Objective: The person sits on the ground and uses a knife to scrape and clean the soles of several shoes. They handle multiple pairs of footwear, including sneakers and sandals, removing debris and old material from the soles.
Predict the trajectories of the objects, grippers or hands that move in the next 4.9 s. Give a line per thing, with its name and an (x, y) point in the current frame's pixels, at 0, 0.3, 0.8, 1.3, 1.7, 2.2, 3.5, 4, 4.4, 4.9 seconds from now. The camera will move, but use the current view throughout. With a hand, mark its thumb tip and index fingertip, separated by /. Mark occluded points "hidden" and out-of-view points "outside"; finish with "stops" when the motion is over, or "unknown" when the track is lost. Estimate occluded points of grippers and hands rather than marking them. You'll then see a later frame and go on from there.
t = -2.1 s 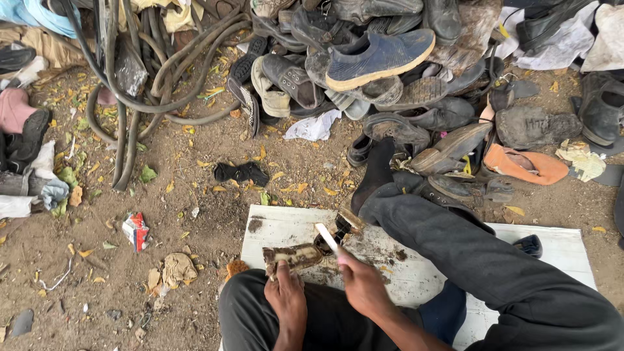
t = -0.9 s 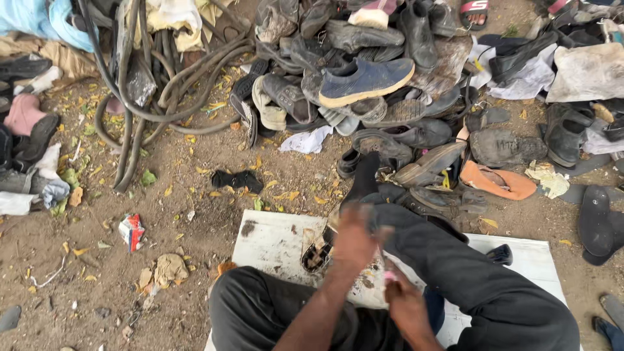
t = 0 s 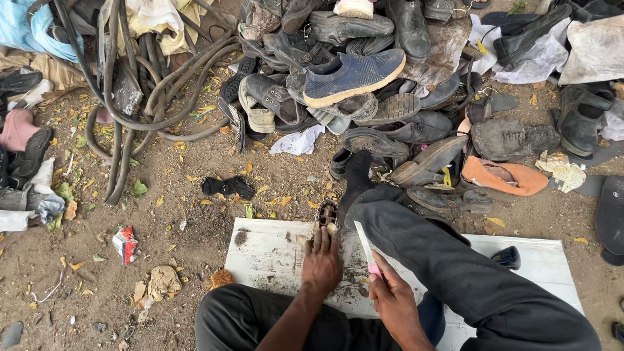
knife with pink handle: (367, 251) (360, 257) (362, 255) (349, 256) (339, 268) (339, 293) (349, 284) (372, 274) (386, 261) (447, 216)
worn black ribbed sole: (327, 226) (329, 223) (323, 239) (322, 246) (313, 266) (312, 264) (321, 271) (334, 264) (218, 237) hidden
thin tan sole lining: hidden hidden hidden hidden (310, 289) (306, 287) (279, 262) hidden hidden hidden
black lace-up shoe upper: (409, 203) (409, 203) (409, 203) (409, 203) (409, 203) (409, 203) (409, 203) (409, 203) (409, 203) (446, 197)
left hand: (337, 255)/(332, 229) (342, 255)/(335, 227) (344, 252)/(331, 235) (328, 261)/(325, 258) (312, 305)/(317, 282) (311, 309)/(313, 294) (285, 290)/(293, 282) (336, 257)/(328, 265) (267, 278)/(267, 273) (307, 240)/(296, 231)
right hand: (371, 278)/(373, 256) (365, 287)/(365, 261) (368, 291)/(370, 259) (358, 273)/(354, 256) (354, 290)/(348, 266) (349, 312)/(341, 288) (361, 310)/(359, 287) (382, 301)/(382, 278) (392, 294)/(394, 267) (458, 221)/(457, 210)

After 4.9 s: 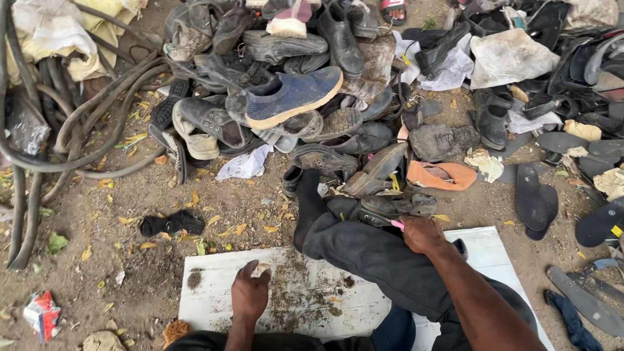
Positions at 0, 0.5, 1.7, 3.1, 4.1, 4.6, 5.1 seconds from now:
knife with pink handle: (395, 223) (418, 186) (298, 272) (288, 287) (296, 336) (333, 334) (334, 329)
black lace-up shoe upper: (392, 207) (377, 183) (288, 246) (284, 257) (286, 264) (320, 279) (328, 285)
left hand: (265, 271)/(252, 263) (260, 265)/(255, 262) (279, 289)/(280, 287) (272, 284)/(273, 289) (287, 292)/(283, 290) (326, 292)/(326, 290) (324, 290)/(324, 290)
right hand: (405, 227)/(402, 217) (409, 199)/(421, 194) (314, 298)/(312, 288) (305, 302)/(300, 293) (301, 333)/(300, 330) (335, 349)/(336, 346) (328, 338)/(323, 345)

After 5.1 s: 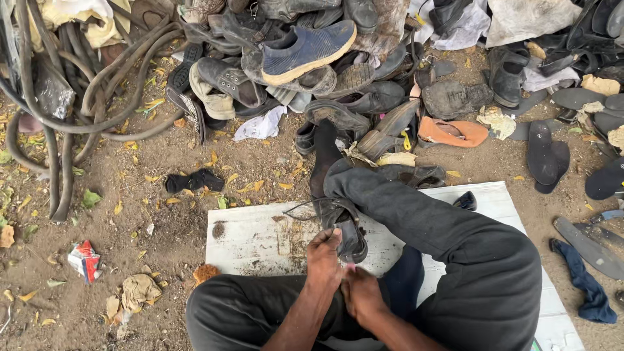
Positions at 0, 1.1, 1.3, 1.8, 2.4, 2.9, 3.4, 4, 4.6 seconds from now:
knife with pink handle: (349, 265) (347, 283) (358, 278) (355, 245) (327, 241) (323, 269) (346, 244) (339, 254) (334, 291)
black lace-up shoe upper: (343, 227) (332, 211) (314, 241) (299, 231) (290, 225) (294, 228) (316, 214) (321, 217) (314, 221)
long dark brown shoe sole: hidden hidden hidden hidden (323, 197) (328, 204) (333, 211) (332, 208) (328, 213)
left hand: (340, 230)/(339, 230) (349, 235)/(346, 228) (354, 216)/(350, 213) (324, 196)/(322, 205) (307, 196)/(307, 199) (314, 208)/(306, 197) (329, 210)/(310, 206) (326, 210)/(310, 204) (319, 201)/(304, 198)
right hand: (344, 273)/(339, 279) (353, 299)/(352, 308) (358, 289)/(356, 296) (361, 259)/(356, 270) (328, 250)/(327, 252) (333, 282)/(331, 290) (345, 250)/(347, 262) (344, 269)/(343, 278) (330, 296)/(328, 305)

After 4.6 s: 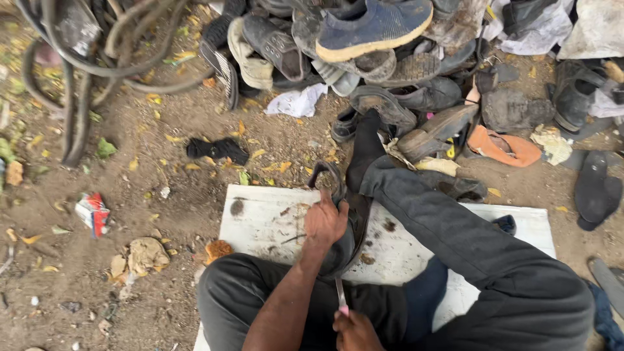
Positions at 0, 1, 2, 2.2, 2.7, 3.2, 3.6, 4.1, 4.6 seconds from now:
knife with pink handle: (341, 297) (336, 282) hidden hidden (327, 273) (337, 281) (341, 285) (364, 260) (344, 240)
black lace-up shoe upper: (333, 224) (325, 221) (316, 218) (315, 219) (297, 233) (291, 268) (284, 293) (283, 210) (309, 231)
long dark brown shoe sole: (357, 224) (350, 237) stops
left hand: (343, 204)/(326, 197) (320, 205)/(315, 205) (338, 204)/(329, 202) (332, 206)/(324, 208) (304, 205)/(297, 208) (281, 234)/(271, 240) (248, 270)/(239, 269) (277, 204)/(271, 210) (345, 244)/(314, 197)
right hand: (337, 302)/(333, 311) (333, 289)/(331, 294) (354, 232)/(352, 223) (350, 238)/(348, 224) (335, 282)/(329, 264) (350, 293)/(340, 269) (359, 300)/(350, 280) (374, 274)/(371, 258) (352, 253)/(347, 236)

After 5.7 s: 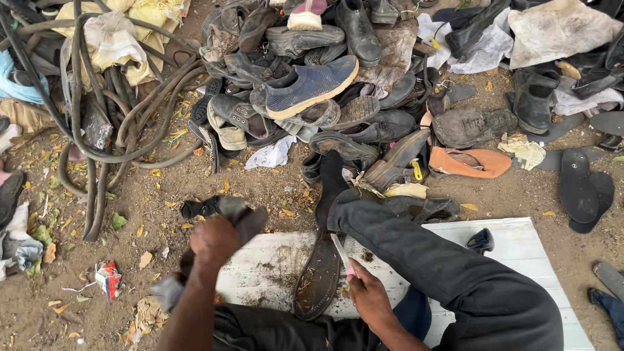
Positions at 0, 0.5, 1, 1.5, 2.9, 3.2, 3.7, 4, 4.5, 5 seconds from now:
knife with pink handle: (342, 256) (366, 263) (361, 247) (334, 256) (328, 259) (327, 265) (310, 247) (317, 264) (308, 257) (298, 258)
long dark brown shoe sole: (318, 276) (318, 276) (281, 251) (16, 170) stops
small dusty black shoe: (344, 148) (344, 148) (344, 148) (344, 148) (302, 232) (297, 233) (295, 233) (297, 237) stops
left hand: (243, 224)/(228, 226) (418, 197)/(414, 175) (276, 270)/(279, 228) (287, 182)/(279, 169) (294, 243)/(294, 246) (285, 258)/(286, 254) (289, 252)/(289, 252) (291, 251)/(291, 251) (293, 244)/(290, 247) (294, 245)/(291, 249)
right hand: (347, 277)/(348, 260) (364, 266)/(360, 253) (365, 270)/(365, 252) (344, 281)/(343, 263) (337, 289)/(337, 268) (334, 283)/(337, 269) (313, 257)/(316, 250) (319, 274)/(323, 266) (314, 268)/(315, 266) (301, 268)/(297, 274)

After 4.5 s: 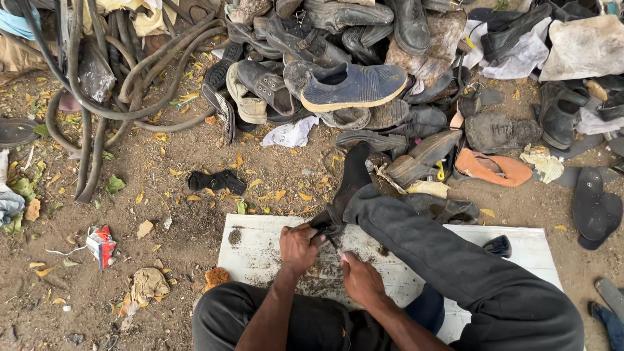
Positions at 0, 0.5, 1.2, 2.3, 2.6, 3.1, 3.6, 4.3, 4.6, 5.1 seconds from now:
knife with pink handle: (337, 251) (329, 252) (324, 266) (348, 296) (353, 289) (337, 300) (339, 282) (347, 294) (363, 282) (343, 248)
small dusty black shoe: (327, 226) (329, 229) (329, 228) (338, 240) (344, 242) (347, 241) (350, 245) (366, 254) (316, 259) (305, 251)
left hand: (324, 238)/(319, 240) (324, 238)/(320, 241) (327, 239)/(323, 244) (341, 248)/(339, 250) (342, 272)/(337, 268) (353, 267)/(352, 263) (354, 260)/(354, 255) (336, 280)/(342, 276) (350, 275)/(351, 273) (336, 231)/(334, 232)
right hand: (344, 262)/(343, 260) (333, 263)/(328, 269) (326, 278)/(324, 280) (345, 322)/(342, 322) (354, 303)/(348, 307) (337, 301)/(336, 303) (331, 292)/(325, 297) (345, 308)/(339, 313) (363, 283)/(360, 290) (345, 258)/(347, 262)

